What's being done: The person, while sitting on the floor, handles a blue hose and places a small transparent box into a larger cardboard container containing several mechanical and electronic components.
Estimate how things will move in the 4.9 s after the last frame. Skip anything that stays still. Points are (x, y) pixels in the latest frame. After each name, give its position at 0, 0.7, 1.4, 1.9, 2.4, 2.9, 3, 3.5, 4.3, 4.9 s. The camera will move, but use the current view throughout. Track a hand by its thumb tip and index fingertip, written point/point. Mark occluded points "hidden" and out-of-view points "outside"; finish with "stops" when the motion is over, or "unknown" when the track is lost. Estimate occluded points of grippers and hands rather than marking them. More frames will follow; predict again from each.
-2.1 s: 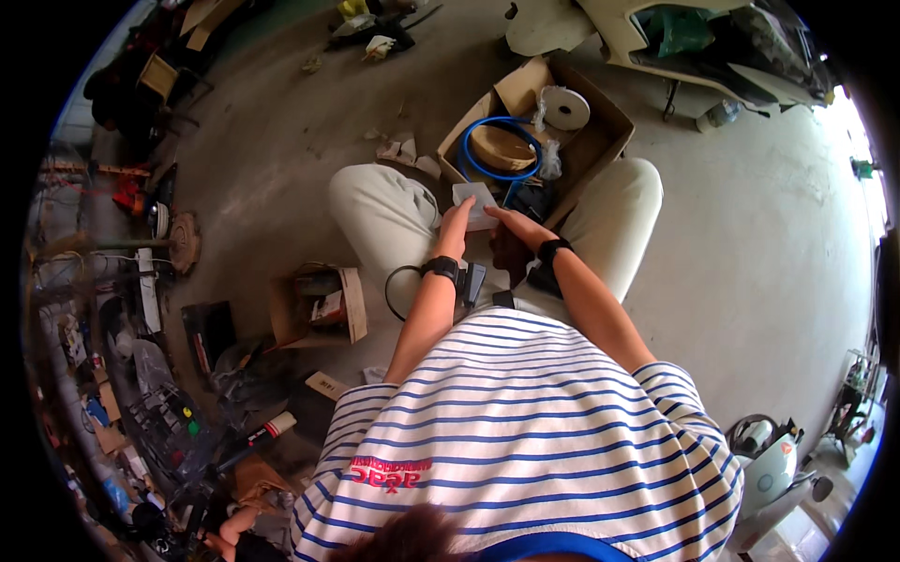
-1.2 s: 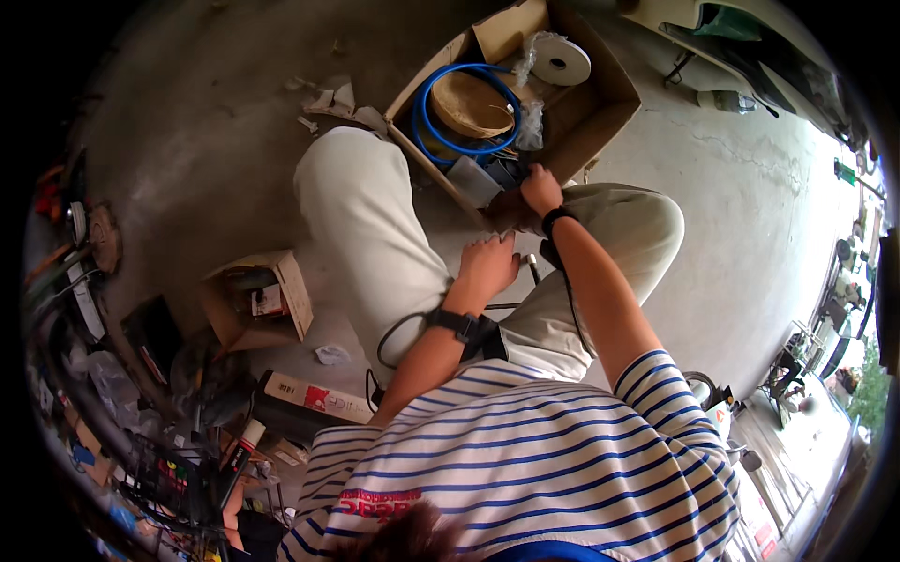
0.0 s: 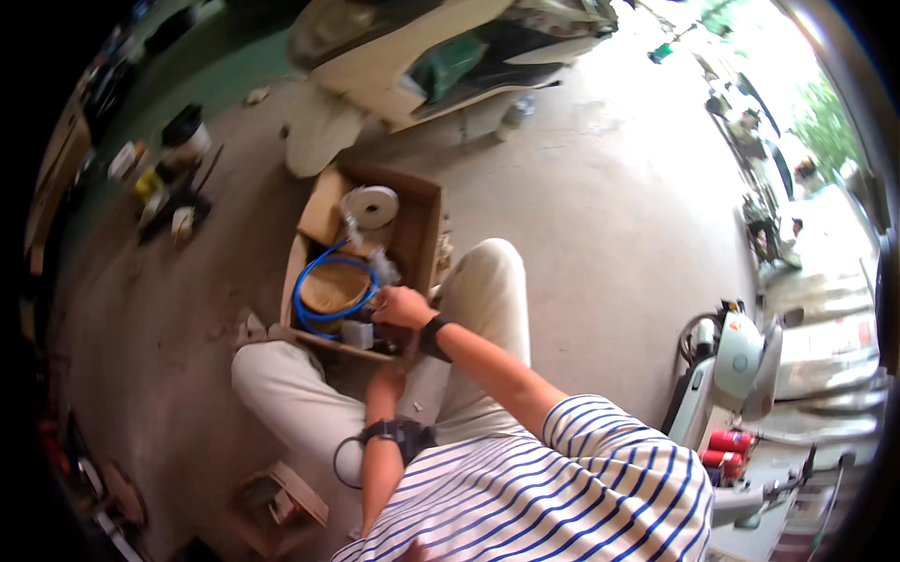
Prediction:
bundle of colored wires with connectors: (377, 301) (358, 349) (358, 346) (340, 353) (345, 361) (356, 349) (351, 353) (367, 352) (373, 363) (384, 362)
dark reddish-brown cloth: (394, 333) (399, 356) (396, 352) (409, 320) (394, 327) (390, 349) (386, 351) (389, 360) (392, 357) (395, 356)
left hand: (397, 373)/(388, 374) (353, 346)/(356, 334) (363, 347)/(367, 342) (337, 348)/(340, 347) (355, 351)/(350, 346) (368, 354)/(359, 344) (367, 355)/(358, 346) (365, 351)/(358, 340) (354, 348)/(357, 347) (360, 348)/(367, 358)
right hand: (372, 317)/(379, 307) (385, 332)/(385, 325) (382, 324)/(377, 318) (407, 291)/(403, 292) (384, 314)/(389, 299) (376, 328)/(373, 320) (377, 323)/(374, 313) (372, 335)/(367, 335) stops

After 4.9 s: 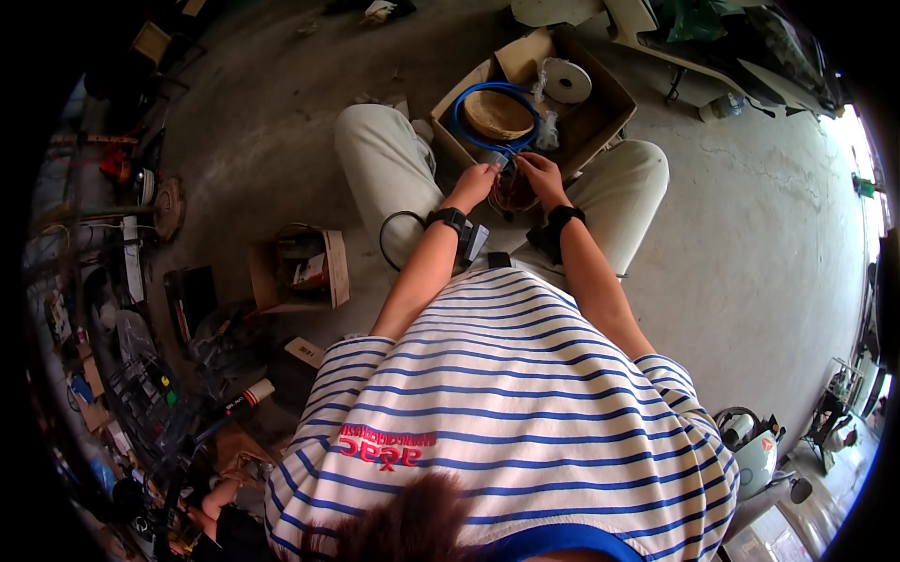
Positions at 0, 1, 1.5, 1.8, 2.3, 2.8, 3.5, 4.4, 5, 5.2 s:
right hand: (517, 157)/(514, 158) (505, 163)/(502, 170) (506, 160)/(506, 168) (518, 155)/(518, 166) (509, 161)/(505, 171) (510, 164)/(511, 171) (525, 152)/(523, 163) (506, 160)/(502, 165) (501, 163)/(501, 167) (497, 172)/(504, 170)

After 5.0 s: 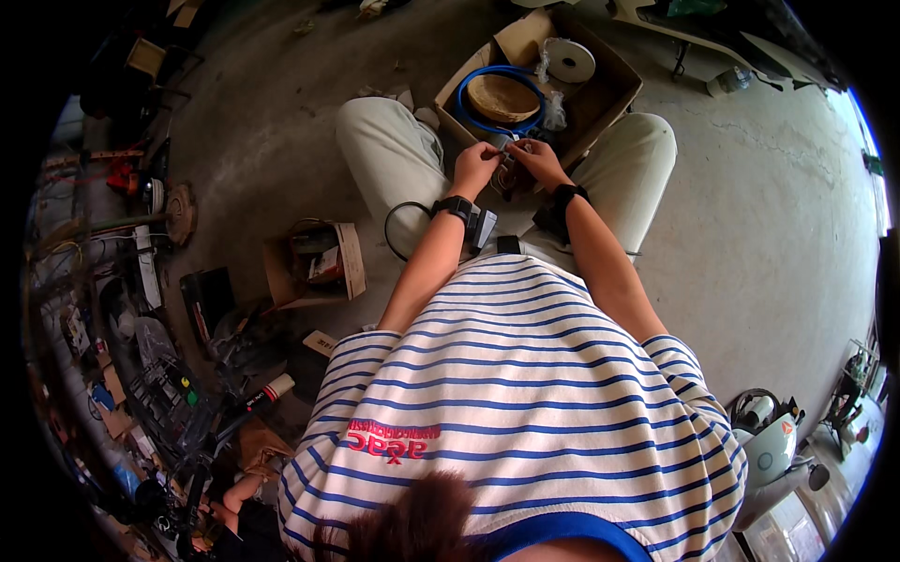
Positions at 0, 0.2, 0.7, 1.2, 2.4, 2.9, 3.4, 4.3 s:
left hand: (502, 155)/(497, 154) (503, 161)/(498, 159) (504, 164)/(498, 163) (507, 175)/(510, 171) (483, 149)/(490, 154) (413, 107)/(423, 94) (488, 148)/(494, 149) (505, 160)/(507, 162)
right hand: (508, 145)/(510, 149) (505, 155)/(513, 153) (504, 159)/(509, 156) (508, 172)/(520, 175) (508, 159)/(513, 161) (511, 144)/(515, 148) (504, 157)/(508, 160) (515, 159)/(516, 163)

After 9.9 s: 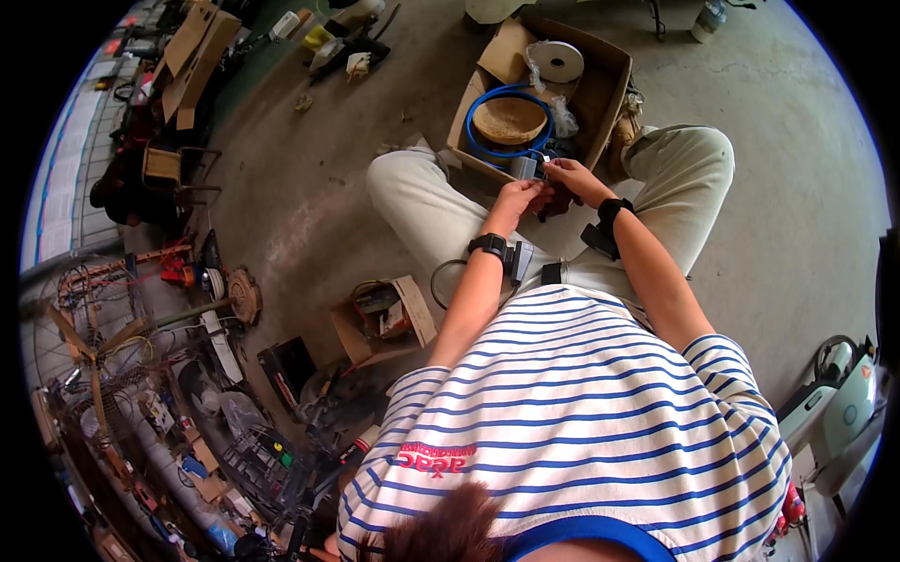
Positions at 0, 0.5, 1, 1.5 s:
right hand: (544, 165)/(547, 176) (542, 179)/(547, 181) stops

